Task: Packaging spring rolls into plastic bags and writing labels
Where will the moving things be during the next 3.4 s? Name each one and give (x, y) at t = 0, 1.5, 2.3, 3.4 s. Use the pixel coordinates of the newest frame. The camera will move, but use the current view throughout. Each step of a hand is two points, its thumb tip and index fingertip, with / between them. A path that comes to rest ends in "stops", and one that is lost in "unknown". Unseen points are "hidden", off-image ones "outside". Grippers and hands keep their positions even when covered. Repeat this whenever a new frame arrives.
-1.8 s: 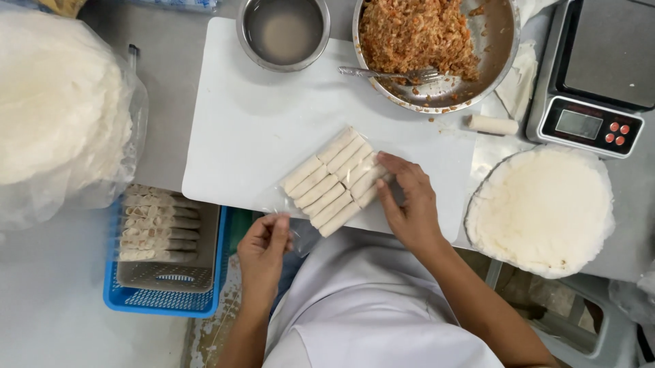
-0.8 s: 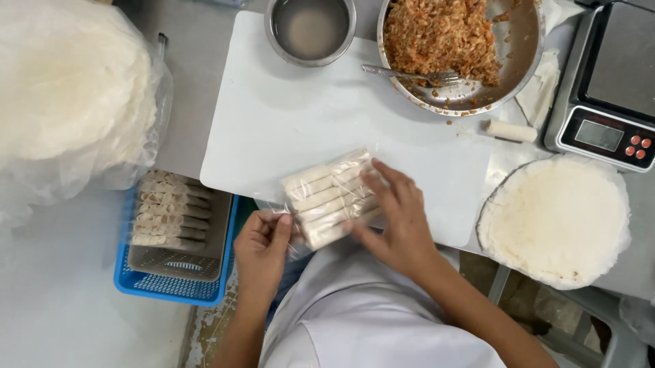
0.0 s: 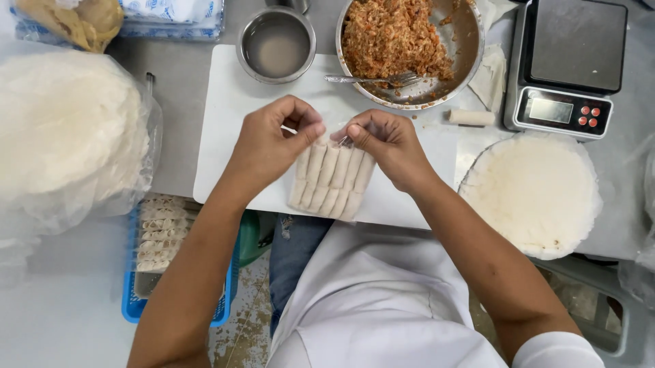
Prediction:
clear bag of spring rolls: (331, 176) (193, 216) (209, 264) (216, 266)
left hand: (322, 127)/(317, 120) (182, 221)/(179, 224) (180, 281)/(192, 280) (216, 209)/(205, 213)
right hand: (343, 124)/(339, 129) (346, 194)/(339, 194) (334, 199)/(331, 203) (334, 196)/(329, 200)

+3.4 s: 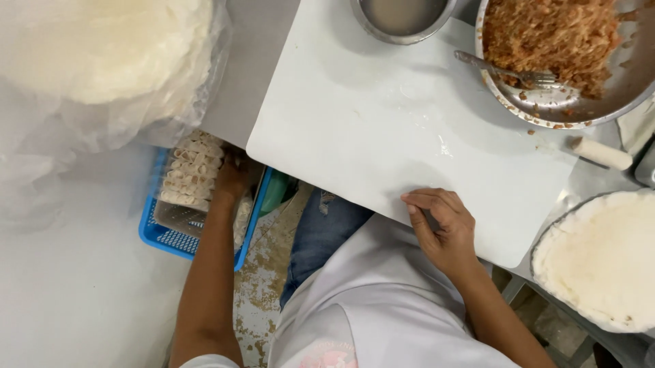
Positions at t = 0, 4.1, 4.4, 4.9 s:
ballpoint pen: hidden (373, 147) (420, 161) (502, 213)
left hand: (257, 159)/(241, 159) (379, 137)/(384, 159) (414, 142)/(425, 150) (537, 212)/(524, 210)
right hand: (412, 202)/(405, 204) outside outside (527, 243)/(536, 233)

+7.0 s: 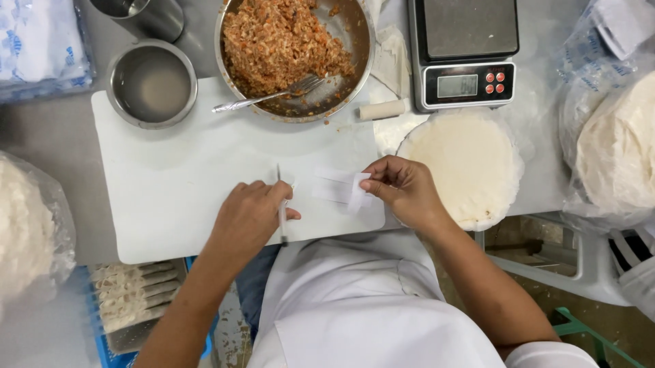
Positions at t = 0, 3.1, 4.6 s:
ballpoint pen: (281, 205) hidden (294, 196)
white paper label strip: (286, 186) (258, 196) (258, 196)
white paper label strip: hidden (603, 80) (331, 192)
right hand: (361, 186)/(366, 177) (601, 82)/(602, 92) (351, 186)/(353, 171)

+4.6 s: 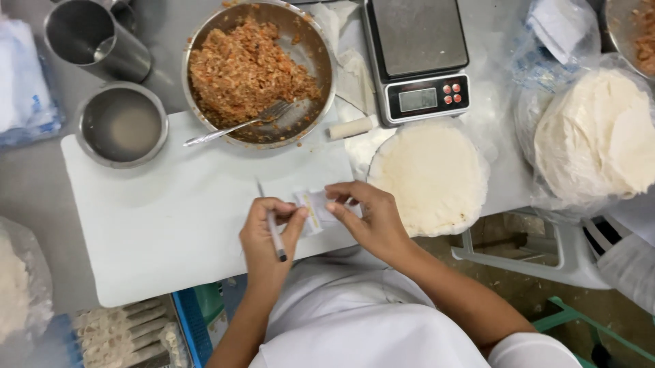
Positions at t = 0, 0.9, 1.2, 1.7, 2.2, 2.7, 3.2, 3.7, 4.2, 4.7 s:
ballpoint pen: (271, 221) (225, 270) (209, 279) (216, 269) (214, 272) (180, 264) (158, 281) (184, 253) (178, 252) (186, 268)
white paper label strip: (263, 236) (263, 236) (263, 231) (283, 238) (252, 248) (215, 256) (185, 261) stops
white paper label strip: hidden (362, 157) (370, 168) stops
white paper label strip: hidden (351, 184) (367, 171) stops
left hand: (302, 209)/(284, 211) (247, 253)/(242, 258) (235, 267)/(232, 265) (237, 259)/(230, 256) (244, 257)/(230, 260) (210, 254)/(194, 250) (164, 232)/(181, 236) (184, 219)/(202, 244) (180, 221)/(200, 247) (186, 234)/(205, 264)
right hand: (325, 205)/(325, 190) (346, 196)/(349, 179) (270, 271)/(263, 254) (285, 235)/(283, 226) (275, 234)/(278, 230) (261, 229)/(235, 217) (250, 251)/(230, 230) (249, 253)/(226, 232) (248, 255)/(226, 233) (246, 258)/(225, 232)

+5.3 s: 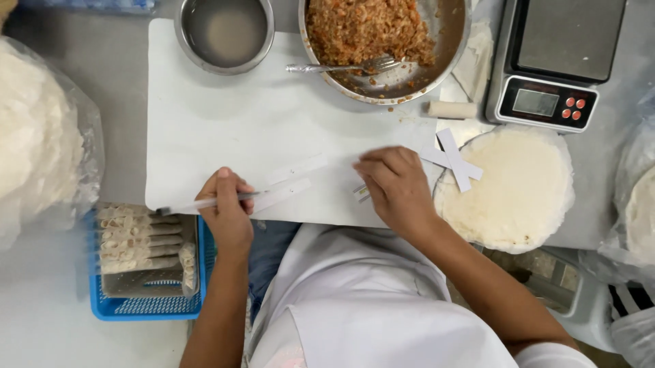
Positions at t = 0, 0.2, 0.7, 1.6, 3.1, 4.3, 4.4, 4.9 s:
ballpoint pen: (210, 202) (218, 208) (298, 234) (299, 205) (345, 184) (358, 151) (352, 147) (260, 212)
white paper label strip: (363, 193) (387, 177) (375, 225) (331, 200) stops
left hand: (225, 166)/(249, 191) (230, 171)/(255, 196) (335, 202)/(340, 194) (314, 176)/(318, 200) (366, 157)/(354, 189) (378, 129)/(363, 160) (376, 128)/(365, 157) (280, 188)/(280, 180)
right hand: (360, 174)/(352, 168) (355, 214)/(354, 199) (394, 207)/(400, 206) (348, 217)/(340, 194) (383, 218)/(380, 196) (388, 193)/(388, 170) (389, 190)/(387, 170) (405, 176)/(403, 168)

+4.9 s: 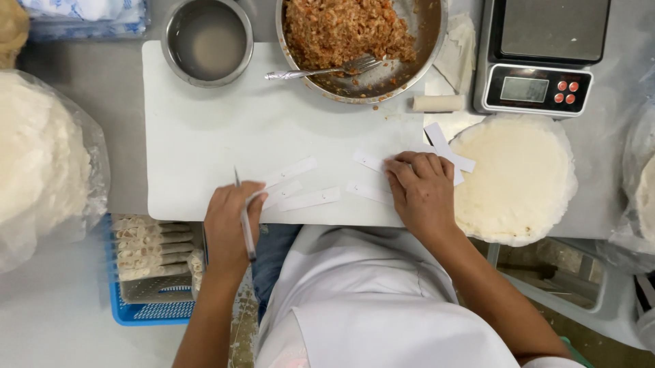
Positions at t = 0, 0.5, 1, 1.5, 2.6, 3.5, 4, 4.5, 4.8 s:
ballpoint pen: (245, 215) (305, 213) (291, 214) (236, 229) (232, 239) (226, 239) (250, 234) (284, 222) (296, 218)
white paper label strip: (280, 193) (280, 193) (279, 192) (279, 192) (275, 189) (275, 189) (290, 182) (304, 182) hidden
white paper label strip: (374, 164) (374, 164) (374, 164) (374, 164) (381, 229) (294, 196) (301, 198) (316, 192) hidden
white paper label strip: (368, 192) (368, 192) (360, 202) (326, 214) (302, 206) (302, 206) (302, 206) (304, 207) hidden
left hand: (263, 190)/(262, 183) (314, 194)/(317, 196) (308, 197)/(310, 191) (254, 206)/(253, 198) (250, 215)/(251, 205) (238, 215)/(240, 204) (261, 212)/(265, 197) (308, 211)/(300, 180) (329, 229)/(309, 181)
right hand: (391, 172)/(388, 165) (386, 181)/(381, 172) (367, 229)/(365, 215) (348, 230)/(339, 222) (400, 222)/(392, 222) (308, 187)/(305, 187) (346, 212)/(341, 202) (335, 218)/(327, 198) (352, 216)/(342, 195)

